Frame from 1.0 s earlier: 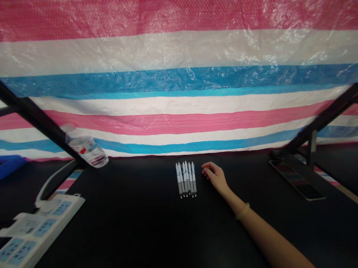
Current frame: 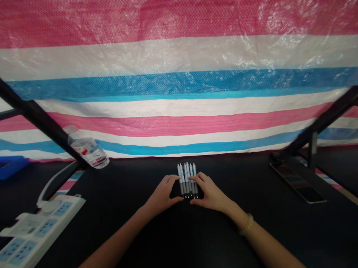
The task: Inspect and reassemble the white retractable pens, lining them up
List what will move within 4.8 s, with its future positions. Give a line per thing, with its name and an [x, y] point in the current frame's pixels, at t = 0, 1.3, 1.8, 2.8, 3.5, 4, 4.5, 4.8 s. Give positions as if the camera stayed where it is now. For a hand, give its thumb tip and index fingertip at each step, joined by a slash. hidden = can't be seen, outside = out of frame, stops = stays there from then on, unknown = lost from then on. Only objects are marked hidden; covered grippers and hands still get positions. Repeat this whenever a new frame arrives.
white retractable pen with grey grip: [181, 181] [182, 184] [179, 188] [180, 190] [180, 189] [179, 189] [173, 187] [176, 189]
left hand: [180, 199]/[181, 181] [179, 173]/[181, 165] [179, 175]/[183, 179] [180, 175]/[182, 175] [180, 175]/[182, 174] [179, 174]/[181, 174] [167, 166]/[168, 165] [171, 170]/[173, 170]
right hand: [192, 204]/[188, 179] [183, 194]/[182, 204] [182, 205]/[179, 217] [184, 201]/[180, 209] [183, 204]/[179, 209] [182, 212]/[179, 212] [181, 225]/[181, 220] [181, 223]/[182, 218]

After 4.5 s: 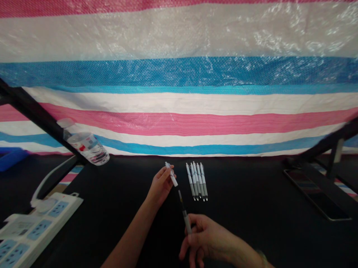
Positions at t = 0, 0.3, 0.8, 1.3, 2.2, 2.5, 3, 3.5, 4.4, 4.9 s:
white retractable pen with grey grip: [178, 194] [181, 197] [187, 199] [185, 196] [186, 196] [188, 194] [185, 194] [185, 195] [186, 195] [184, 183]
left hand: [172, 169]/[173, 167] [177, 174]/[178, 172] [187, 184]/[188, 185] [184, 179]/[185, 179] [185, 179]/[186, 178] [184, 179]/[187, 177] [185, 179]/[181, 166] [185, 179]/[181, 171] [185, 179]/[181, 171] [180, 179]/[181, 165]
right hand: [187, 241]/[186, 231] [187, 238]/[187, 229] [188, 218]/[187, 225] [190, 212]/[185, 220] [190, 214]/[188, 219] [190, 212]/[191, 226] [189, 219]/[185, 216] [194, 218]/[187, 216] [192, 215]/[188, 216] [199, 206]/[192, 207]

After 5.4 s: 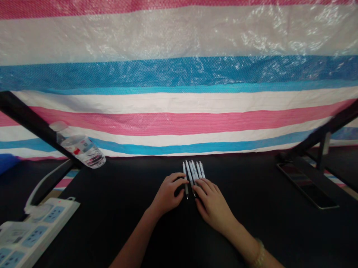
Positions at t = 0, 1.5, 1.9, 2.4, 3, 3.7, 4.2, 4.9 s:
white retractable pen with grey grip: [190, 177] [195, 181] [203, 183] [197, 176] [186, 189] [186, 193] stops
left hand: [182, 191]/[190, 185] [182, 187]/[190, 183] [184, 189]/[192, 185] [184, 179]/[186, 175] stops
right hand: [199, 199]/[191, 189] [194, 203]/[192, 205] [210, 189]/[210, 189] [210, 189]/[213, 190] [190, 206]/[185, 218] [190, 205]/[185, 211] [190, 208]/[186, 212] [190, 210]/[185, 212]

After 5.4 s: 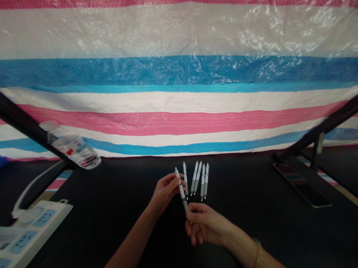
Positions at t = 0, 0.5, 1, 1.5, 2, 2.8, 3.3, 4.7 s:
white retractable pen with grey grip: [183, 195] [182, 194] [175, 189] [183, 194] stops
left hand: [181, 178]/[183, 177] [180, 177]/[180, 176] [165, 168]/[165, 167] [179, 178]/[179, 178] [180, 179]/[180, 178] [179, 177]/[179, 176] [179, 177]/[179, 175] [180, 179]/[175, 170]
right hand: [186, 214]/[189, 215] [185, 219]/[190, 214] [185, 224]/[190, 214] [185, 216]/[190, 213] [189, 204]/[184, 214] [189, 202]/[183, 214] [187, 206]/[187, 213] [190, 207]/[184, 210]

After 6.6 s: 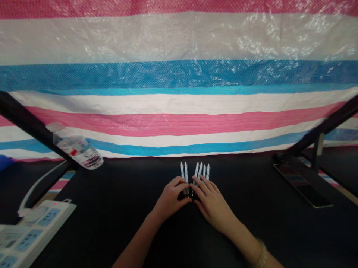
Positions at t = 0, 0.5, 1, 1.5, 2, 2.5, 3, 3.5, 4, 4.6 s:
white retractable pen with grey grip: [196, 176] [197, 180] [208, 179] [184, 189] [183, 195] [183, 195] [183, 196] [184, 196] [184, 196] [176, 192]
left hand: [190, 200]/[193, 189] [191, 198]/[194, 189] [186, 184]/[185, 175] [178, 176]/[175, 176] [180, 178]/[181, 178] [181, 178]/[181, 179] [181, 177]/[182, 179] [181, 177]/[182, 178] [180, 177]/[181, 178] [167, 170]/[168, 169]
right hand: [198, 198]/[190, 185] [196, 198]/[194, 199] [214, 187]/[215, 185] [191, 205]/[196, 206] [189, 206]/[181, 216] [188, 207]/[181, 216] [188, 209]/[185, 214] [189, 207]/[185, 214] [189, 208]/[186, 212] [185, 225]/[187, 221]

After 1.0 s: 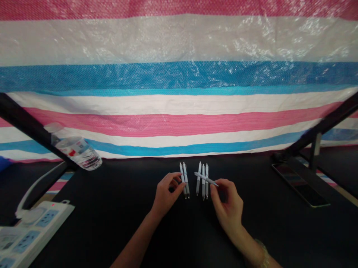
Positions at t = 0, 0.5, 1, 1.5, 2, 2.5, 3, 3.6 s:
white retractable pen with grey grip: [206, 179] [183, 189] [181, 195] [181, 196] [182, 196] [182, 196] [182, 196] [175, 193]
left hand: [185, 184]/[184, 175] [177, 176]/[174, 176] [178, 178]/[180, 179] [180, 178]/[180, 180] [180, 178]/[181, 179] [180, 178]/[181, 178] [179, 177]/[180, 178] [166, 170]/[167, 170]
right hand: [213, 187]/[213, 185] [189, 205]/[195, 206] [187, 206]/[180, 216] [187, 207]/[180, 216] [186, 209]/[184, 214] [188, 207]/[184, 215] [187, 208]/[185, 213] [184, 226]/[186, 222]

